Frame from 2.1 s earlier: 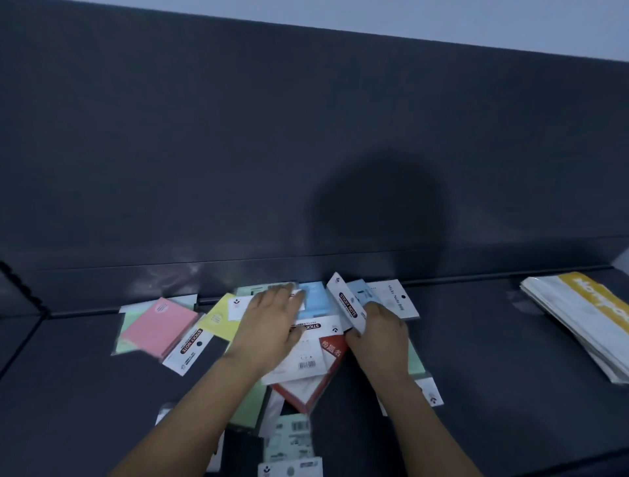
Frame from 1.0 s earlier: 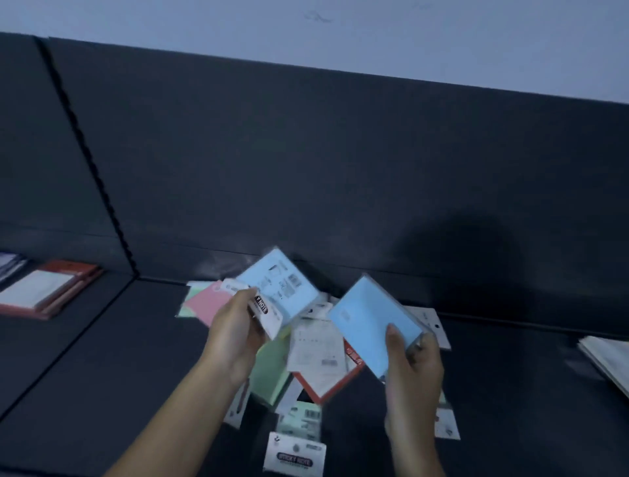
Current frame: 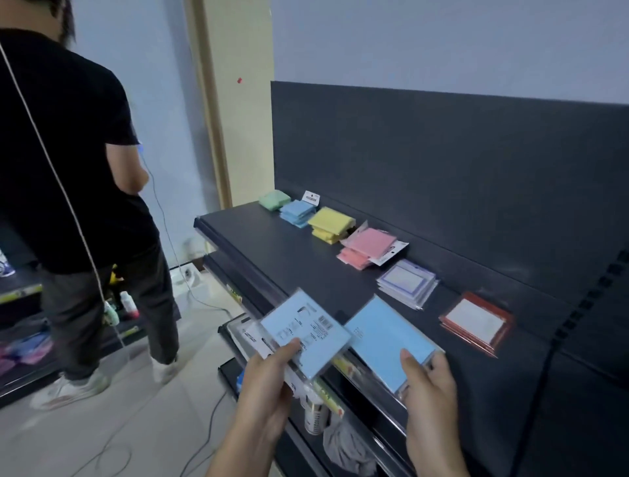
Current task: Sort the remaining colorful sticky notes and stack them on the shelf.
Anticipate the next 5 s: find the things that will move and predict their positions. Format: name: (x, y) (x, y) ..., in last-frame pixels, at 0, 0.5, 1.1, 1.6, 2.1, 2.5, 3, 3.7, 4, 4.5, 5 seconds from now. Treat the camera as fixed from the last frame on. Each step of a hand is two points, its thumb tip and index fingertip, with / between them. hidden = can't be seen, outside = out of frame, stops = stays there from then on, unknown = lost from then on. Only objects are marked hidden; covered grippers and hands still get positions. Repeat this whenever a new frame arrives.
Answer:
blue sticky note pack: (301, 334) (258, 257) (280, 201) (288, 207) (282, 205) stops
blue sticky note pack: (390, 341) (321, 266) (335, 220) (309, 211) (304, 214) (306, 208) stops
left hand: (301, 345)/(298, 336) (256, 261)/(256, 254) (276, 204)/(277, 200) (291, 200)/(290, 197) (280, 200)/(280, 191) (346, 239)/(354, 226) outside outside outside unknown
right hand: (400, 352)/(403, 345) (323, 259)/(325, 251) (325, 212)/(327, 209) (300, 204)/(301, 195) (303, 212)/(301, 191) (360, 260)/(359, 238) outside unknown

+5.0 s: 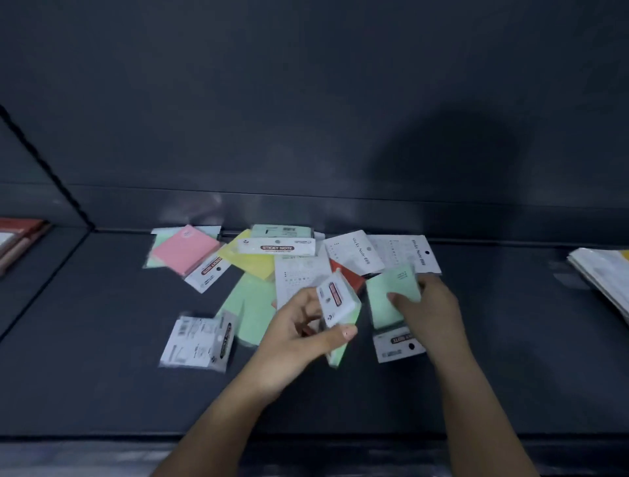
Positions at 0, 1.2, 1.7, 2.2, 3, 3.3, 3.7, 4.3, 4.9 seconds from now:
small green sticky note pack: (340, 317) (203, 313) (117, 297) outside outside outside outside outside outside
large green sticky note pack: (251, 307) (245, 312) (211, 294) outside outside outside outside outside outside
small blue sticky note pack: (199, 341) (199, 341) (166, 323) (109, 352) stops
left hand: (355, 340)/(344, 304) (194, 298)/(196, 298) (111, 293)/(114, 292) outside outside outside outside outside outside
right hand: (391, 291)/(403, 280) (249, 319)/(255, 309) (196, 302)/(201, 289) outside outside outside outside outside outside

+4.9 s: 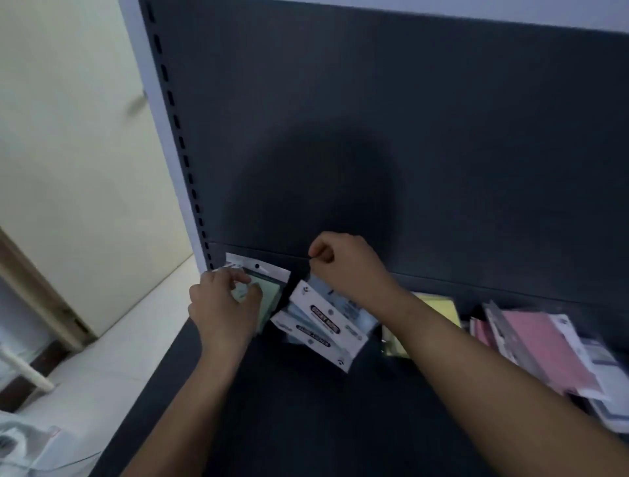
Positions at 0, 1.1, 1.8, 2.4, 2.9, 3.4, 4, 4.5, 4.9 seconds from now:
left hand: (252, 283)/(248, 280) outside outside outside outside outside outside outside outside
right hand: (312, 259)/(308, 257) outside outside outside outside outside outside outside outside

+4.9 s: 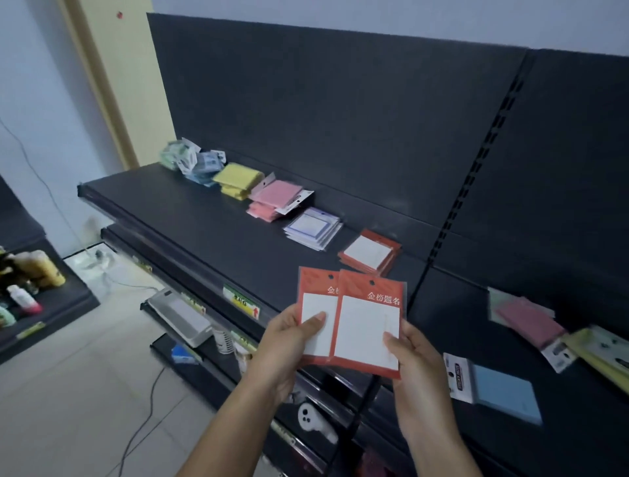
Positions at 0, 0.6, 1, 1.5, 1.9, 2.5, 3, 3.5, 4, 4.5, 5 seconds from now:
red and white note pack: (317, 315) (359, 243) (364, 236) (357, 237) hidden hidden hidden hidden hidden hidden hidden
red and white note pack: (369, 324) (395, 254) (390, 249) (375, 249) stops
green sticky note pack: (609, 349) (609, 349) (609, 349) (609, 349) (609, 349) (609, 349) (609, 349) outside outside (506, 310) (502, 314)
large green sticky note pack: (498, 302) (498, 302) (498, 302) (498, 302) (498, 302) (498, 302) (498, 302) (498, 302) (498, 302) (545, 311) (542, 317)
pink sticky note pack: (533, 324) (533, 324) (533, 324) (533, 324) (533, 324) (533, 324) (533, 324) (533, 324) (533, 324) (533, 324) (530, 349)
left hand: (325, 314)/(332, 305) (355, 244)/(361, 237) (362, 238)/(362, 228) (350, 242)/(364, 229) (376, 246)/(385, 223) (543, 420)/(562, 400) (615, 419)/(622, 400) (601, 358)/(604, 333) outside (507, 293)/(510, 297) (503, 301)/(507, 305)
right hand: (381, 336)/(377, 316) (404, 262)/(405, 249) (396, 254)/(399, 242) (382, 248)/(397, 247) (408, 274)/(422, 264) outside outside outside outside (585, 330)/(569, 314) (543, 317)/(572, 325)

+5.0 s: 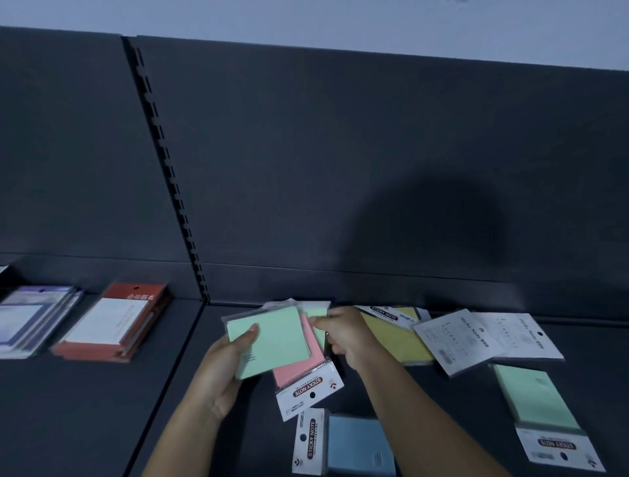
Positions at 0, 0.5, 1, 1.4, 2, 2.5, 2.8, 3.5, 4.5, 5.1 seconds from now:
green sticky note pack: (269, 340) (177, 381) outside outside outside outside outside outside hidden hidden
large green sticky note pack: (314, 317) (290, 314) (43, 429) outside outside outside outside outside hidden hidden
pink sticky note pack: (302, 366) (284, 368) stops
left hand: (260, 329)/(270, 328) (157, 376)/(165, 370) outside outside outside outside outside outside outside outside
right hand: (309, 322)/(327, 323) (313, 313)/(307, 320) (39, 464)/(34, 438) outside outside outside outside outside outside outside

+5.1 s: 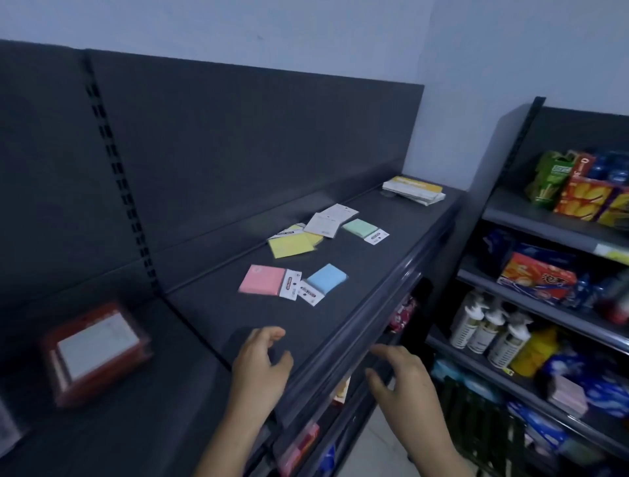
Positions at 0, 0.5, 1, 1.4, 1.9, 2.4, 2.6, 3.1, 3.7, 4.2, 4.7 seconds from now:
yellow sticky note pack: (290, 244) (290, 244) (290, 244) (302, 244) (309, 253) (321, 239) (305, 233) (172, 433) hidden hidden hidden
large yellow sticky note pack: (313, 237) (313, 237) (313, 237) (306, 224) (294, 231) (312, 212) (311, 217) (222, 323) outside hidden outside
left hand: (287, 352)/(288, 332) (283, 271)/(285, 259) (290, 249)/(268, 244) (292, 251)/(269, 246) (308, 252)/(272, 245) (313, 236)/(307, 242) (296, 231)/(292, 237) (163, 458)/outside unknown
right hand: (365, 364)/(363, 339) (348, 276)/(346, 262) (321, 253)/(321, 233) (310, 238)/(318, 218) (315, 238)/(310, 235) (323, 227)/(317, 222) (316, 222)/(314, 221) (236, 321)/(226, 313) outside unknown

